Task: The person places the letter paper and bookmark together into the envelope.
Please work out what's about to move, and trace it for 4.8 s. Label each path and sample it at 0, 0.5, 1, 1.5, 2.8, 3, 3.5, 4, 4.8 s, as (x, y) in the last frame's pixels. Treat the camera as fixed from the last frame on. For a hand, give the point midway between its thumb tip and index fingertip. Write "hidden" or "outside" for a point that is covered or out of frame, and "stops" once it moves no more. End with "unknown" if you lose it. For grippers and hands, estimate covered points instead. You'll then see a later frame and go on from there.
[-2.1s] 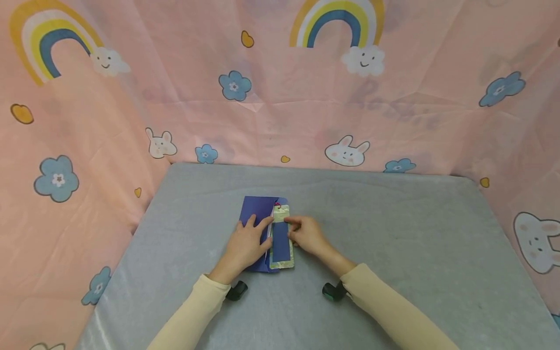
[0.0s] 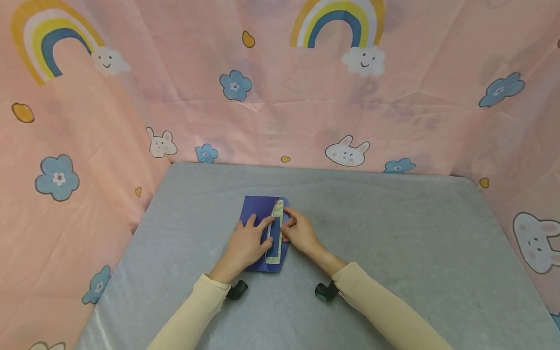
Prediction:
right hand: (292, 217) (292, 217) (291, 217) (287, 216) (282, 218) stops

